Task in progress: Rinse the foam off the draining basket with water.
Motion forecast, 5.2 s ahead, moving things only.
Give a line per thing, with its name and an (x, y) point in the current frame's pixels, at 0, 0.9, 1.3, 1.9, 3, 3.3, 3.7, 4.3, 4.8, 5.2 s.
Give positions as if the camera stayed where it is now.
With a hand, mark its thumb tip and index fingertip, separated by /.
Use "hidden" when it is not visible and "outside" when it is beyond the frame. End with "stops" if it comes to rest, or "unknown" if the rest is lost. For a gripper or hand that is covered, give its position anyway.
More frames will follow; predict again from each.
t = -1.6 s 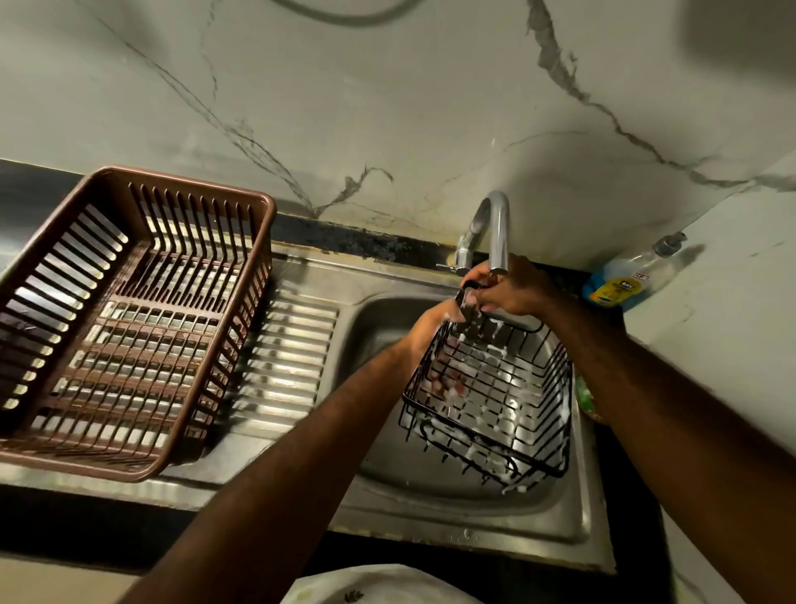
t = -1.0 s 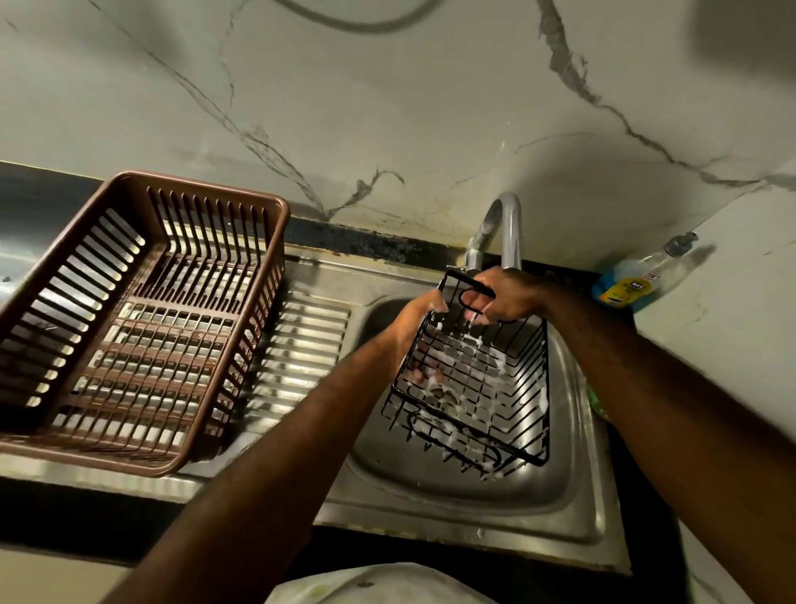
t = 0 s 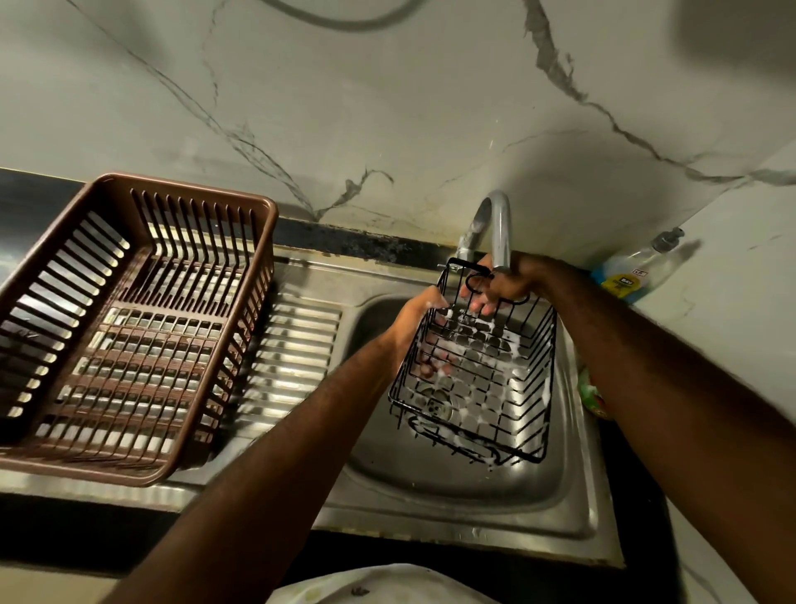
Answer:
black wire draining basket: (478, 365) (470, 360) (473, 365) (473, 360) (481, 377) (489, 379) (489, 373) (491, 378) (465, 363) (442, 366)
left hand: (448, 300)/(457, 330) (431, 309)/(442, 332) (437, 317)/(454, 340) (446, 313)/(449, 332) (453, 321)/(470, 340) (462, 321)/(482, 345) (463, 317)/(476, 343) (470, 321)/(483, 352) (429, 317)/(439, 339) (418, 320)/(415, 322)
right hand: (478, 301)/(466, 299) (486, 304)/(474, 307) (479, 297)/(482, 277) (474, 283)/(484, 267) (484, 291)/(490, 277) (493, 287)/(509, 281) (493, 277)/(508, 271) (494, 285)/(513, 280) (488, 292)/(496, 289) (486, 308)/(472, 299)

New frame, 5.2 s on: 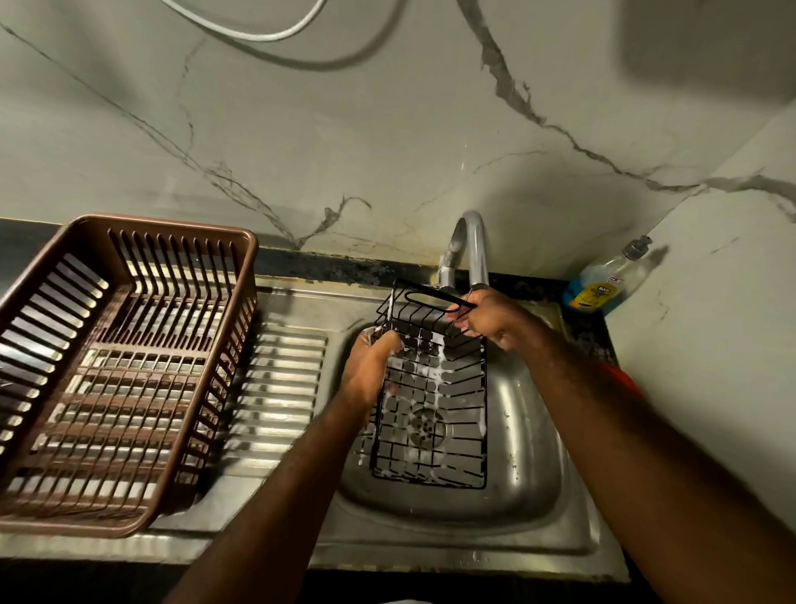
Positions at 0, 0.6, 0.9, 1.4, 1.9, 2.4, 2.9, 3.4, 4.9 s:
black wire draining basket: (429, 386) (446, 388) (439, 395) (431, 385) (435, 385) (441, 389) (447, 393) (461, 389) (427, 388)
left hand: (401, 342)/(399, 344) (409, 343)/(415, 354) (392, 344)/(405, 372) (381, 341)/(398, 360) (383, 342)/(394, 358) (395, 347)/(404, 368) (396, 350)/(413, 373) (418, 344)/(425, 364) (399, 359)/(410, 375)
right hand: (469, 325)/(455, 317) (467, 314)/(464, 308) (462, 323)/(443, 309) (451, 291)/(423, 302) (453, 298)/(437, 310) (460, 314)/(441, 315) (470, 308)/(451, 320) (486, 308)/(462, 307) (468, 293)/(444, 305)

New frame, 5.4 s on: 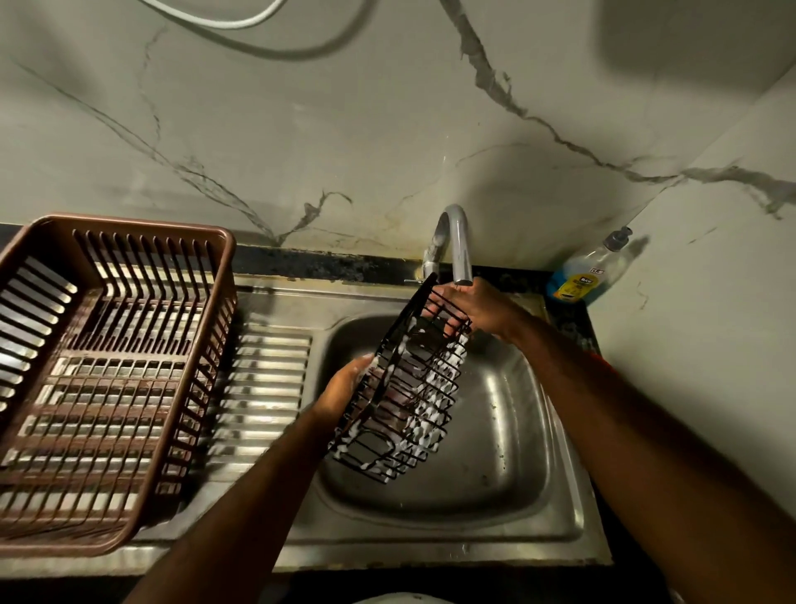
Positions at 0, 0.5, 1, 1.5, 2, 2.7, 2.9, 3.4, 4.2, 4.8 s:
black wire draining basket: (404, 382) (414, 386) (435, 373) (453, 379) (444, 378) (451, 379) (447, 374) (454, 375) (466, 377) (457, 371)
left hand: (373, 364)/(396, 376) (379, 315)/(391, 341) (443, 288)/(443, 295) (469, 285)/(460, 294) (460, 289)/(461, 299) (458, 297)/(474, 304) (439, 282)/(462, 297) (431, 294)/(453, 294) (445, 264)/(475, 285) (445, 286)/(447, 280)
right hand: (435, 284)/(429, 299) (436, 306)/(445, 318) (457, 293)/(484, 314) (473, 310)/(500, 328) (466, 308)/(488, 320) (475, 309)/(474, 312) (472, 307)/(471, 306) (467, 312)/(468, 306) (480, 321)/(478, 314) (476, 315)/(477, 308)

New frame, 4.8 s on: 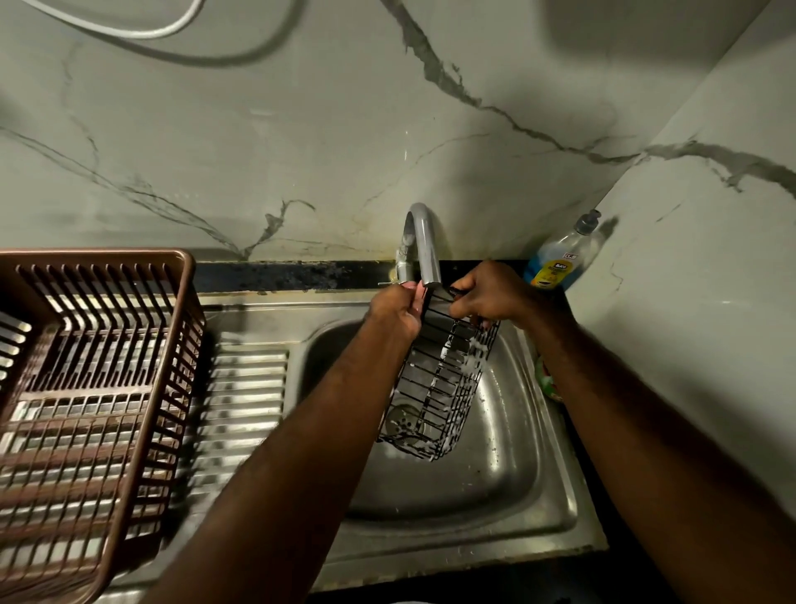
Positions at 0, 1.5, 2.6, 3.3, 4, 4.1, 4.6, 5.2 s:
black wire draining basket: (437, 372) (428, 376) (435, 330) (421, 324) (430, 327) (430, 322) (420, 326) (421, 326)
left hand: (417, 287)/(418, 281) (392, 331)/(417, 320) (397, 321)/(412, 296) (377, 318)/(394, 293) (387, 327)/(403, 298) (386, 323)/(396, 295) (366, 322)/(381, 296) (353, 317)/(380, 292)
right hand: (450, 315)/(451, 307) (421, 305)/(425, 289) (403, 301)/(420, 277) (384, 313)/(398, 283) (414, 251)/(432, 257) (398, 264)/(406, 262) (390, 300)/(387, 267) (422, 303)/(450, 287)

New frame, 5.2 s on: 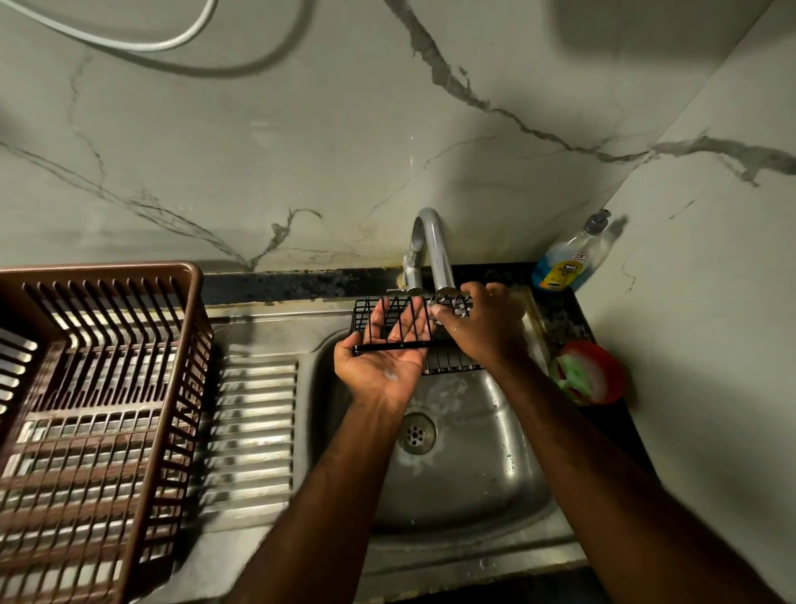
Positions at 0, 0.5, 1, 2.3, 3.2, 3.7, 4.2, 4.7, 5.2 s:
black wire draining basket: (435, 333) (423, 332) (423, 335) (402, 339) (382, 338) (371, 338) (371, 330) (370, 324) (364, 329)
left hand: (366, 325)/(393, 299) (407, 313)/(417, 310) (384, 364)/(406, 350) (395, 326)/(402, 299) (381, 317)/(407, 304) (410, 318)/(439, 304) (420, 316)/(433, 301) (415, 314)/(433, 302) (409, 317)/(425, 302)
right hand: (435, 308)/(463, 292) (437, 301)/(451, 290) (398, 341)/(405, 307) (396, 349)/(400, 301) (447, 324)/(463, 295) (414, 326)/(419, 299) (413, 282)/(434, 264) (429, 326)/(449, 289) (416, 325)/(435, 293)

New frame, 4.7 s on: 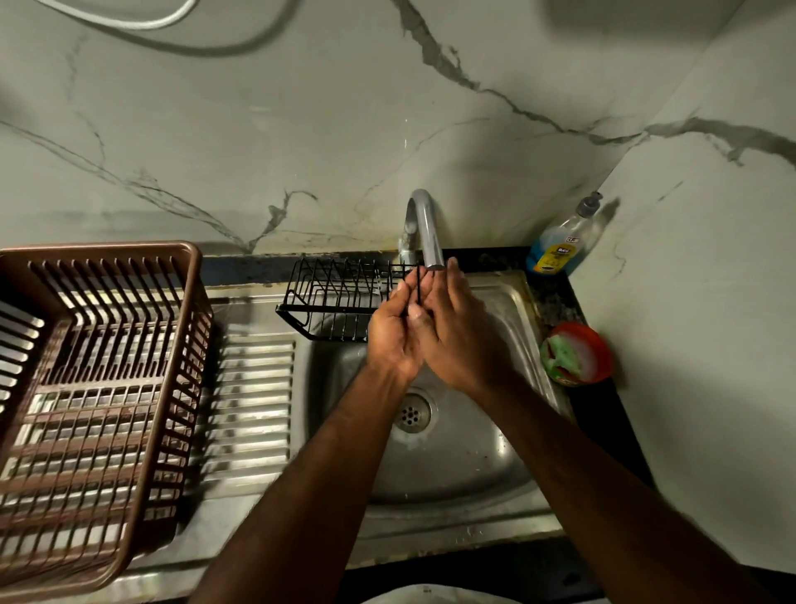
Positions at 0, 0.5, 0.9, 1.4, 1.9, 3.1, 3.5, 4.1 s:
black wire draining basket: (362, 301) (356, 307) (359, 305) (399, 342) (422, 338) (425, 335) (438, 340) (423, 329)
left hand: (406, 293)/(423, 281) (399, 295)/(416, 280) (388, 286)/(406, 270) (391, 297)/(413, 289) (426, 274)/(451, 277) (393, 268)/(430, 276) (386, 269)/(438, 270) (367, 263)/(437, 270)
right hand: (417, 302)/(439, 268) (406, 302)/(426, 272) (447, 331)/(459, 281) (431, 349)/(431, 303) (454, 314)/(459, 317) (422, 319)/(426, 268) (399, 274)/(395, 255) (403, 314)/(397, 277)

